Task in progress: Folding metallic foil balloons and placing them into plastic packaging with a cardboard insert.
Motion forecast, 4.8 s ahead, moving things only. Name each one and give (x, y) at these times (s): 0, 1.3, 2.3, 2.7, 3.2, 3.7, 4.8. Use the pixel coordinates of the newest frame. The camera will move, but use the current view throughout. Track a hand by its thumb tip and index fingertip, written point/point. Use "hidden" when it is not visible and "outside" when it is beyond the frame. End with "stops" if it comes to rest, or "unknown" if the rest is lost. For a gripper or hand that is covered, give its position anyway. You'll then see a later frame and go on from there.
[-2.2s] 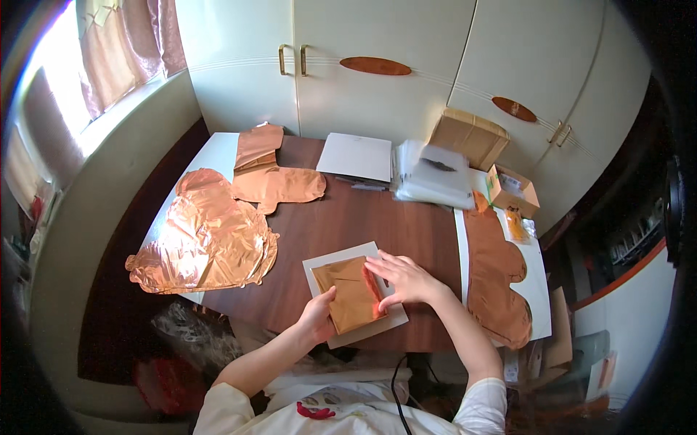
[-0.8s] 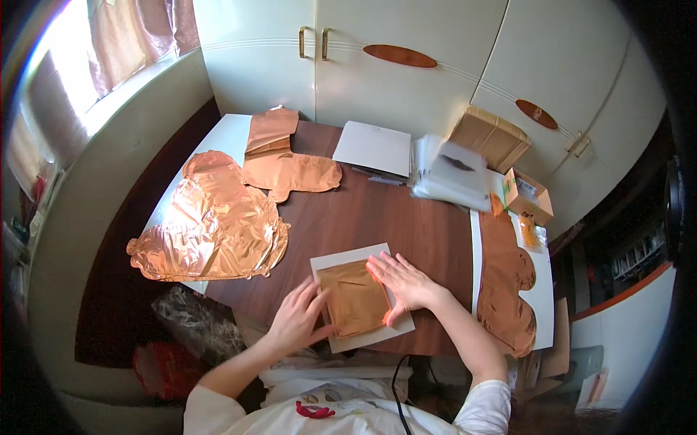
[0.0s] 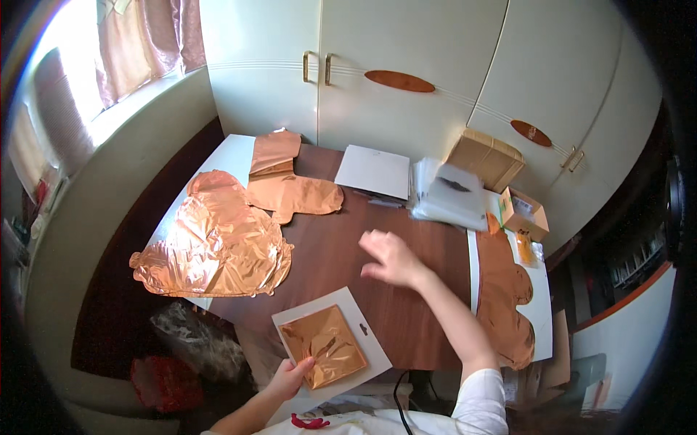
folded copper foil balloon: (323, 346) (313, 349) (334, 345) (332, 343) (325, 343) (329, 343) (338, 333)
white cardboard insert: (332, 343) (322, 347) (339, 339) (337, 339) (335, 339) (340, 338) (344, 324)
clear plastic bag: hidden (421, 256) (392, 289) (378, 290) (366, 301) (359, 311) (349, 318)
left hand: (310, 359)/(317, 357) (302, 365)/(308, 362) (330, 361)/(338, 367) (327, 358)/(338, 363) (328, 359)/(335, 374) (321, 370)/(325, 369) (315, 365)/(332, 365)
right hand: (367, 275)/(364, 243) (415, 248)/(415, 242) (363, 300)/(369, 299) (351, 313)/(355, 314) (345, 327)/(348, 328) (343, 340)/(346, 342) (334, 371)/(331, 358)

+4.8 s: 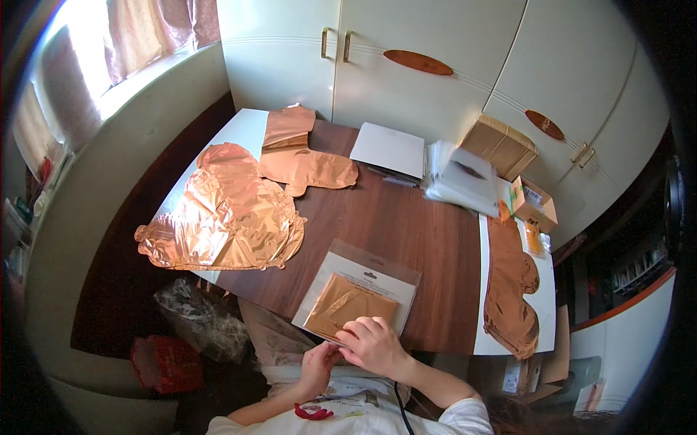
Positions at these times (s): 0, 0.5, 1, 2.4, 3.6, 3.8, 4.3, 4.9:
folded copper foil balloon: (348, 310) (356, 304) (358, 299) (359, 285) (357, 279) stops
white cardboard insert: (355, 301) (360, 294) (361, 289) (358, 280) (356, 272) stops
clear plastic bag: (360, 295) (360, 294) (360, 291) (358, 288) (355, 279) stops
clear plastic straw: hidden hidden hidden (396, 183) (402, 311) (410, 290) (415, 226) (406, 188)
left hand: (323, 343)/(340, 343) (326, 341)/(346, 342) (330, 343)/(346, 342) (314, 296)/(326, 281) (323, 306)/(329, 292) (324, 304)/(328, 292) (322, 306)/(328, 291) (324, 383)/(328, 367)
right hand: (343, 350)/(341, 336) (351, 337)/(349, 329) (355, 336)/(360, 316) (407, 195)/(406, 190) (410, 317)/(403, 312) (421, 304)/(411, 299) (422, 226)/(423, 223) (357, 390)/(343, 370)

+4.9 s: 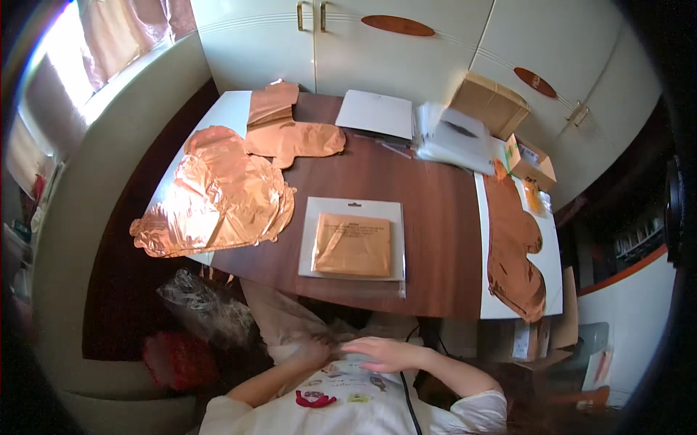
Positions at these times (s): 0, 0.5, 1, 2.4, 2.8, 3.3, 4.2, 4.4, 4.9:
bundle of white ribbons: (340, 350) (347, 368) (338, 352) (326, 336) (328, 336) (347, 338) stops
single white ribbon: hidden hidden hidden hidden hidden hidden (357, 352) (344, 344) (329, 309)
left hand: (332, 360)/(334, 343) (335, 370)/(342, 351) (239, 334)/(241, 321) (258, 324)/(254, 316) (302, 329)/(300, 324) (344, 339)/(346, 335) (351, 361)/(347, 354) (338, 339)/(337, 341) (321, 329)/(330, 317)
right hand: (363, 363)/(347, 344) (368, 363)/(357, 345) (451, 336)/(445, 329) (355, 341)/(356, 337) (354, 338)/(354, 337) (355, 335)/(356, 332) (347, 362)/(341, 329) (353, 361)/(349, 356) (365, 358)/(360, 356)

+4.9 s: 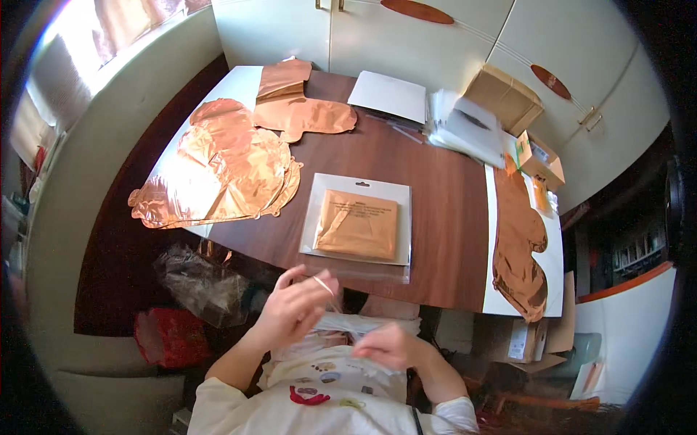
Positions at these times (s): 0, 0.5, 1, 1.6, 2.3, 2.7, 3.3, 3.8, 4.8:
single white ribbon: (329, 291) (333, 336) (335, 340) (326, 341) (339, 321) (345, 310) (350, 322) (331, 308) (339, 300)
left hand: (319, 313)/(329, 300) (319, 341)/(324, 341) (318, 340)/(323, 339) (320, 337)/(325, 340) (335, 330)/(341, 326) (338, 324)/(350, 311) (337, 326)/(350, 318) (318, 312)/(333, 306) (333, 314)/(343, 296)
right hand: (363, 347)/(358, 344) (354, 332)/(350, 328) (348, 333)/(345, 329) (343, 333)/(344, 329) (352, 337)/(348, 332) (346, 332)/(344, 330) (354, 311)/(353, 305) (365, 306)/(362, 286) (344, 308)/(344, 300)

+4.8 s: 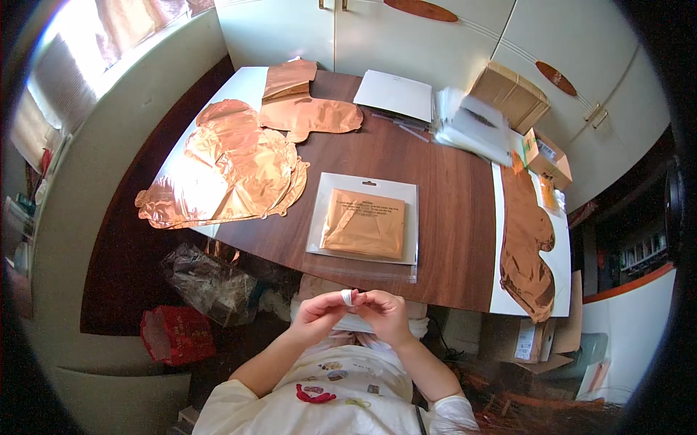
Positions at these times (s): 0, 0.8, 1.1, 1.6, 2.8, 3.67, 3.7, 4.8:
folded copper foil balloon: (364, 224) (364, 224) (364, 224) (364, 224) (361, 210) (363, 218) (364, 220) (376, 217)
single white ribbon: (347, 298) (356, 315) (353, 322) (350, 307) (353, 243) hidden hidden hidden
left hand: (341, 312)/(351, 294) (351, 325)/(358, 317) (349, 333)/(353, 325) (341, 309)/(340, 302) (351, 266)/(357, 252) (372, 278)/(360, 250) (366, 281)/(357, 258) (370, 252)/(366, 202)
right hand: (352, 307)/(352, 299) (359, 325)/(359, 308) (358, 326)/(356, 320) (362, 310)/(365, 297) (385, 237)/(381, 226) (385, 245)/(383, 235) (385, 249)/(383, 239) (418, 147)/(421, 138)

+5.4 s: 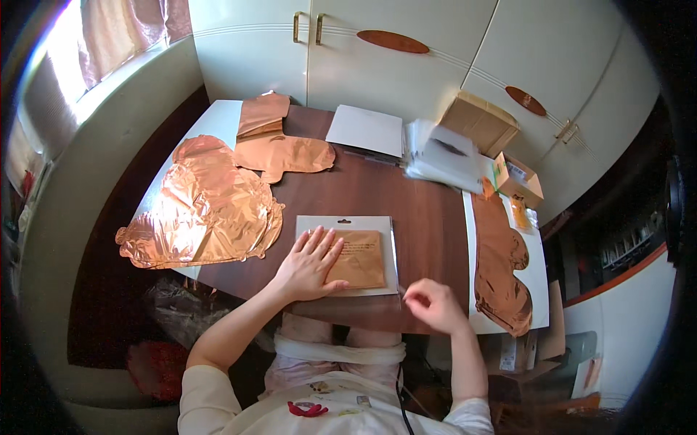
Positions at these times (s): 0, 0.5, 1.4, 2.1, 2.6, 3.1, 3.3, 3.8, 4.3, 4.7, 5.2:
folded copper foil balloon: (351, 259) (351, 259) (351, 259) (351, 259) (351, 259) (351, 259) (351, 259) (351, 259) (350, 276) stops
white cardboard insert: (346, 254) (346, 254) (346, 254) (346, 254) (346, 254) (346, 254) (346, 254) (346, 254) (351, 270) stops
clear plastic straw: (403, 291) (388, 298) (386, 271) hidden hidden hidden hidden hidden hidden hidden hidden
thin adhesive backing strip: hidden hidden hidden hidden (319, 301) (380, 295) (450, 303) hidden hidden hidden hidden
right hand: (410, 299)/(408, 295) (390, 313)/(387, 312) (389, 290)/(387, 281) (323, 312)/(319, 302) (316, 307)/(319, 303) (416, 295)/(413, 301) (519, 291)/(511, 293) (398, 331)/(403, 291) (392, 331)/(399, 308) (398, 308)/(402, 308) (400, 312)/(393, 304)

